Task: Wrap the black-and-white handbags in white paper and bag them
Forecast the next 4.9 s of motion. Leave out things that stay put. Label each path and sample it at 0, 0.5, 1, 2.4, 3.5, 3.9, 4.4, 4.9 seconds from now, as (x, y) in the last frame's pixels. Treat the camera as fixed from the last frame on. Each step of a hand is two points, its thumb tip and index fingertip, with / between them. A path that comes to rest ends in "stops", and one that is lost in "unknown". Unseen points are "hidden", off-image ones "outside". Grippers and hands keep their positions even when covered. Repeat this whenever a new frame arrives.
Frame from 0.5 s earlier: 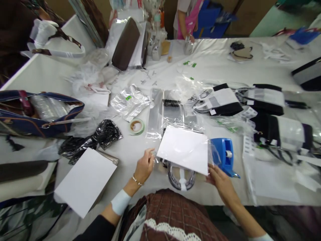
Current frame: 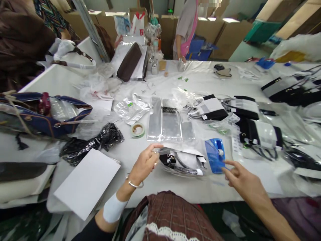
clear plastic bag with black logo: (185, 159) (180, 163) (185, 155) (178, 156) (182, 159) (184, 158) (183, 158) (181, 155)
black-and-white handbag: (183, 161) (177, 160) (182, 155) (177, 154) (181, 158) (184, 157) stops
white cardboard sheet: (181, 147) (174, 145) (177, 140) (180, 140) (172, 140) (183, 142) stops
left hand: (159, 153)/(163, 148) (165, 146)/(167, 147) (164, 135)/(168, 138) (163, 131)/(166, 129) (164, 137)/(166, 134) (161, 143)/(162, 139) (159, 143)/(157, 145) (155, 137)/(153, 139)
right hand: (223, 167)/(224, 163) (180, 151)/(174, 146) (185, 147)/(181, 146) (187, 167)/(188, 169) (176, 144)/(172, 142) (201, 160)/(194, 149) (222, 170)/(222, 171) (207, 173)/(212, 143)

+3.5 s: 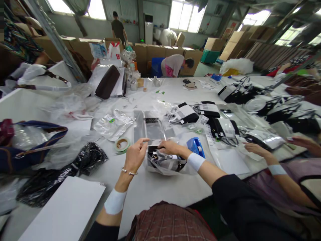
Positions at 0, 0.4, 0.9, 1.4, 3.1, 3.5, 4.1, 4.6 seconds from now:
clear plastic bag with black logo: (167, 162) (167, 160) (166, 161) (164, 160) hidden (207, 128) (205, 126) (200, 127)
black-and-white handbag: (166, 161) (166, 158) (166, 157) (168, 157) hidden (208, 116) (205, 112) (201, 123)
white cardboard sheet: (155, 147) (163, 147) (164, 147) (163, 150) hidden (204, 131) (200, 133) (196, 130)
black-and-white handbag: (186, 114) (186, 114) (186, 114) (186, 114) (187, 111) (185, 108) (177, 102) (152, 150)
left hand: (146, 144)/(149, 141) (144, 150)/(145, 146) (142, 150)/(141, 153) (138, 147)/(137, 149) (171, 124)/(173, 121) (174, 117)/(174, 117) (173, 93)/(170, 96) (163, 172)/(162, 171)
right hand: (160, 150)/(157, 150) (180, 156)/(175, 150) (200, 162)/(200, 163) (189, 169)/(186, 140) unknown

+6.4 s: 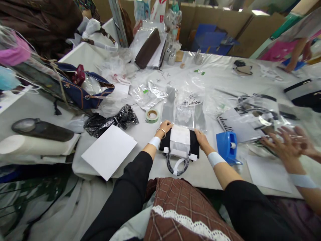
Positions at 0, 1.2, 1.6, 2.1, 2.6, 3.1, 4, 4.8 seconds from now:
black-and-white handbag: (180, 141) (181, 150) (181, 150) (181, 150) (181, 150) (189, 152) (187, 150) (186, 148)
brown-backed cardboard sheet: (109, 151) (108, 151) (106, 151) (160, 128) (214, 109) (191, 129) (176, 136) (173, 138)
left hand: (172, 125)/(172, 125) (129, 153)/(127, 143) (125, 144)/(126, 142) (145, 114)/(145, 115) (176, 122)/(177, 119) (182, 155)/(182, 144) (180, 147)/(179, 138) (178, 149)/(179, 139)
right hand: (194, 129)/(191, 131) (179, 143)/(180, 135) (180, 140)/(180, 134) (182, 128)/(176, 126) (231, 116)/(229, 115) (198, 121)/(196, 123) (183, 136)/(183, 138) (181, 137)/(181, 139)

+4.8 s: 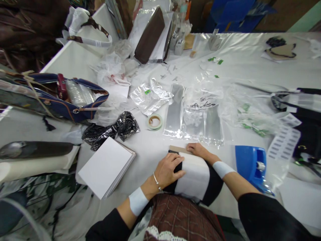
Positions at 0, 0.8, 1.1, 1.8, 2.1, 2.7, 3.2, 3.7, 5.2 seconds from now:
black-and-white handbag: (195, 177) (189, 152) stops
white cardboard sheet: (105, 167) (105, 168) (103, 168) (150, 170) (190, 180) (192, 180) (194, 182) (191, 177) hidden
left hand: (184, 172)/(185, 159) (127, 164)/(120, 158) (124, 168)/(121, 165) (166, 198)/(176, 201) (190, 199)/(195, 198) (171, 161)/(172, 156) (172, 161)/(170, 167) (171, 158)/(168, 164) unknown
right hand: (188, 149)/(188, 152) (197, 149)/(196, 147) (191, 159)/(188, 156) (191, 185)/(181, 170) (209, 182)/(208, 183) (215, 186)/(211, 185) (220, 176)/(219, 172) (203, 166)/(207, 154) (198, 138)/(197, 131)

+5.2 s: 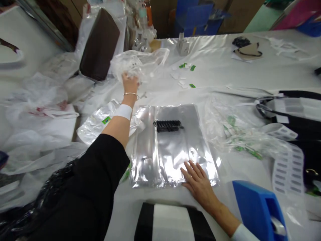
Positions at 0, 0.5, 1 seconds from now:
right hand: (186, 180)/(182, 170) (184, 183)/(179, 177) (183, 179)/(180, 176)

